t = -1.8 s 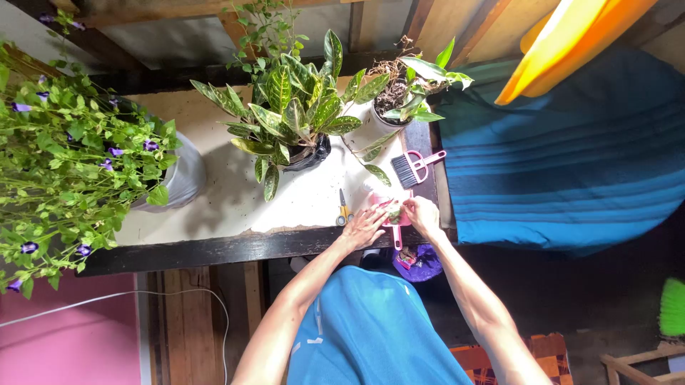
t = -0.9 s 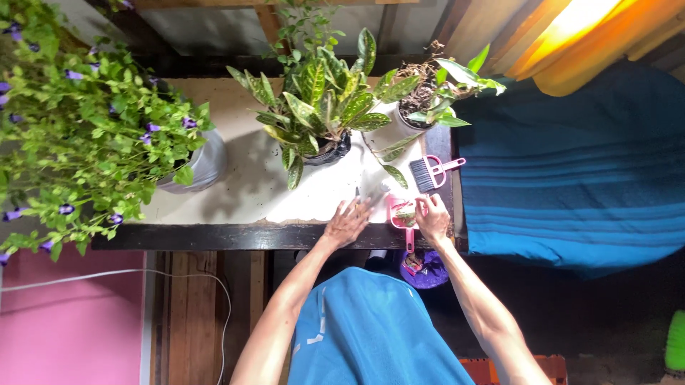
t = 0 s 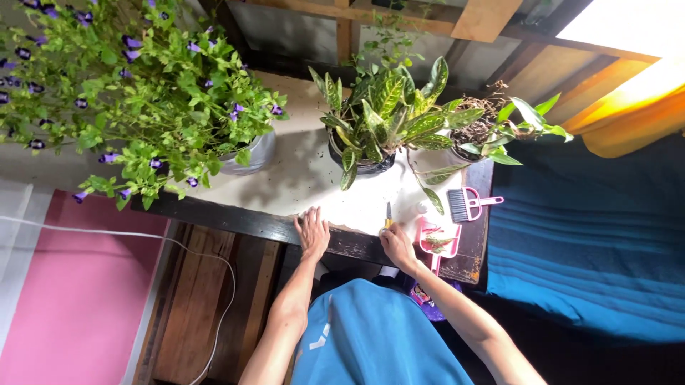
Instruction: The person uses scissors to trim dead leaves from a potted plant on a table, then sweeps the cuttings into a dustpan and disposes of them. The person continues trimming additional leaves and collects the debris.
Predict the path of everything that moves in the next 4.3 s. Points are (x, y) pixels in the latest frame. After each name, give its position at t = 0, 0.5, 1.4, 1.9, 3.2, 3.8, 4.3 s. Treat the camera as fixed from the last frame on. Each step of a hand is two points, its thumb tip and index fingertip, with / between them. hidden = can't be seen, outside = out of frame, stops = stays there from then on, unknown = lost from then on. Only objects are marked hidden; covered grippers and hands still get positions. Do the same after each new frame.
yellow-handled scissors: (389, 220) (385, 218) (377, 223) (374, 219) (356, 186) stops
long speckled leaf: (349, 175) (349, 175) (342, 176) (335, 177) stops
left hand: (324, 220)/(320, 207) (317, 182)/(310, 179) (337, 184)/(339, 189) (330, 183)/(333, 187) (322, 185)/(324, 183) stops
right hand: (381, 237)/(383, 236) (381, 234)/(382, 223) (375, 233)/(380, 221) (373, 231)/(378, 211) (351, 192)/(348, 185) stops

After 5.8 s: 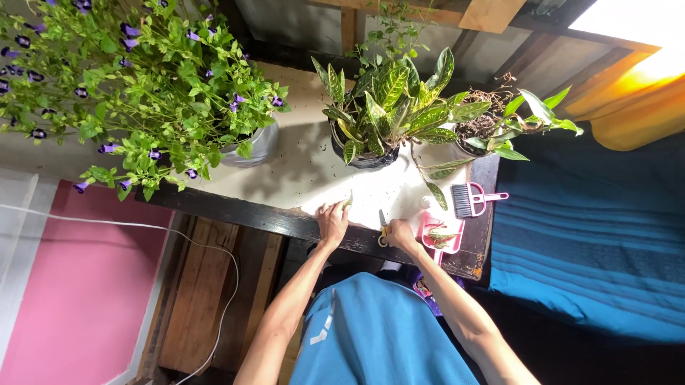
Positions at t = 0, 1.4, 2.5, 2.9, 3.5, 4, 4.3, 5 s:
yellow-handled scissors: (383, 228) (397, 226) (397, 226) (397, 226) (397, 226) (388, 228) (389, 229) (395, 198)
long speckled leaf: (348, 201) (394, 220) (446, 233) stops
left hand: (349, 205)/(348, 201) (394, 222)/(394, 211) (437, 253)/(447, 233) (433, 250)/(443, 234) (372, 218)/(384, 212) (347, 175)/(343, 169) (361, 161)/(350, 152) (360, 158)/(352, 154)
right hand: (384, 242)/(388, 235) (408, 224)/(409, 219) (460, 237)/(461, 234) (466, 230)/(470, 230) (406, 243)/(406, 240) (390, 239)/(393, 226) (388, 242)/(394, 227) (387, 212)/(388, 194)

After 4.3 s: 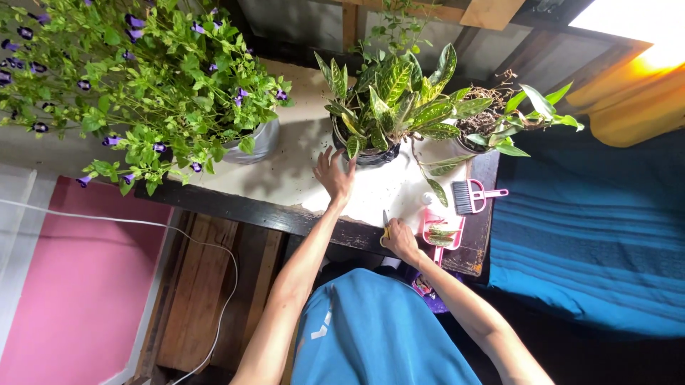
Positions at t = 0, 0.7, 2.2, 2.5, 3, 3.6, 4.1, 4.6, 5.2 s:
yellow-handled scissors: (385, 227) (390, 195) (369, 161) (370, 160) (371, 162) (384, 222) (390, 224) (396, 219) (398, 221)
short speckled leaf: (352, 148) (350, 147) (354, 142) (355, 142) (345, 160) (345, 186) (364, 206) (366, 213) (373, 208)
left hand: (356, 158)/(345, 150) (355, 156)/(347, 151) (348, 153)/(345, 154) (349, 153)/(346, 154) (347, 156)/(343, 158) (345, 183)/(341, 184) (373, 206)/(367, 203) (371, 217)/(368, 212) (377, 207)/(373, 207)
right hand: (384, 239)/(390, 225) (382, 210)/(383, 191) (366, 171)/(365, 157) (364, 171)/(363, 157) (366, 174)/(367, 160) (385, 222)/(386, 216) (398, 231)/(398, 229) (400, 227)/(400, 225) (402, 227)/(402, 223)

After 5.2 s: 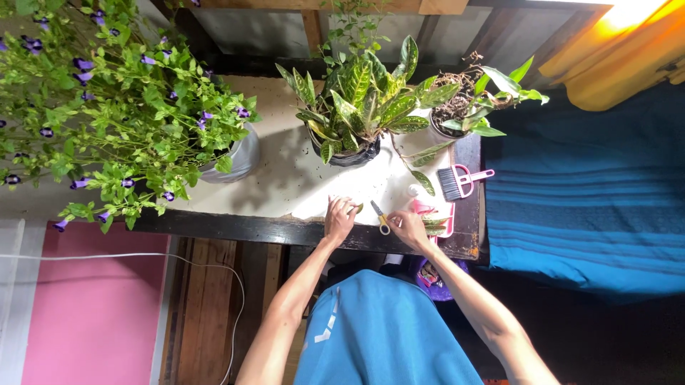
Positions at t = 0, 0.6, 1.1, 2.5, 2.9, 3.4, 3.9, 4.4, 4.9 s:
short speckled leaf: (355, 209) (408, 215) (453, 207) (453, 213) (452, 212) (440, 220) stops
left hand: (360, 207)/(357, 207) (399, 215)/(399, 212) (425, 217)/(424, 212) (428, 236)/(434, 220) (427, 235)/(433, 222) (417, 237)/(425, 228) (352, 188)/(352, 181) (347, 159)/(329, 148) (350, 150)/(338, 151)
right hand: (387, 223)/(387, 219) (413, 217)/(413, 213) (441, 214)/(442, 213) (446, 215)/(453, 220) (445, 215)/(450, 220) (465, 205)/(465, 215) (447, 189)/(444, 195) (392, 196)/(398, 209) (384, 227)/(386, 220)

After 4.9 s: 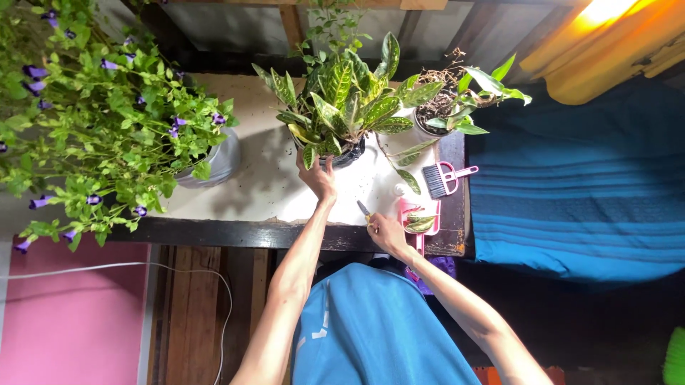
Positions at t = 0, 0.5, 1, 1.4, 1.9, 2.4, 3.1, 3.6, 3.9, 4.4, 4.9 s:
speckled-leaf plant in black pot: (338, 126) (337, 123) (336, 121) (334, 120) (334, 118) (326, 119) stops
small white spray bottle: (399, 191) (399, 191) (399, 191) (404, 195) (388, 200) (384, 195) (366, 209) (397, 167) (373, 177) (374, 173) (381, 170)
left hand: (334, 153)/(322, 154) (334, 149)/(318, 150) (321, 144)/(308, 141) (320, 145)/(311, 142) (319, 145)/(311, 141) (309, 171)/(298, 156) (294, 197)/(279, 185) (309, 200)/(304, 181) (302, 202)/(316, 187) (294, 183)/(282, 165) (302, 190)/(310, 174)
right hand: (370, 229)/(372, 222) (375, 240)/(373, 231) (402, 203)/(418, 196) (394, 192)/(406, 186) (388, 183)/(389, 179) (401, 154)/(381, 185) (354, 208)/(353, 199) (411, 127)/(392, 152) (356, 167)/(373, 190) (366, 157)/(369, 181) (382, 139)/(371, 170)

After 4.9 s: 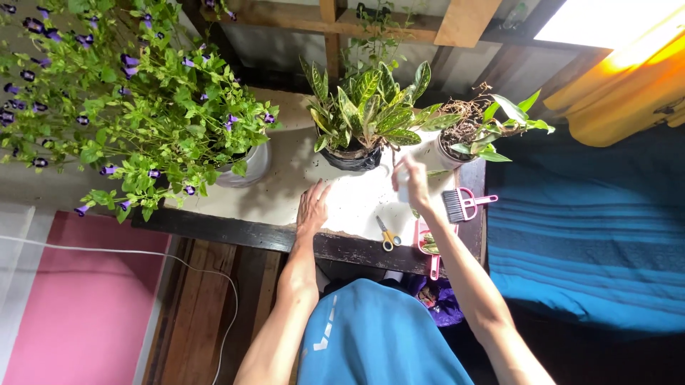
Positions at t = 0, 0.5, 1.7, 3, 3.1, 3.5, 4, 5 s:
small white spray bottle: (402, 182) (400, 185) (407, 182) (372, 218) (372, 218) (368, 221) (367, 214) (348, 197)
left hand: (323, 199)/(332, 184) (326, 209)/(336, 199) (318, 206)/(326, 198) (322, 198)/(323, 192) (317, 195)/(316, 191) (353, 206)/(353, 202) (377, 211)/(369, 209) (367, 196)/(352, 198)
right hand: (406, 154)/(392, 182) (401, 163)/(391, 189) (422, 154)/(398, 172) (362, 223)/(367, 208) (361, 224)/(369, 207) (379, 225)/(386, 206) (398, 229)/(397, 216) (389, 230)/(385, 224)

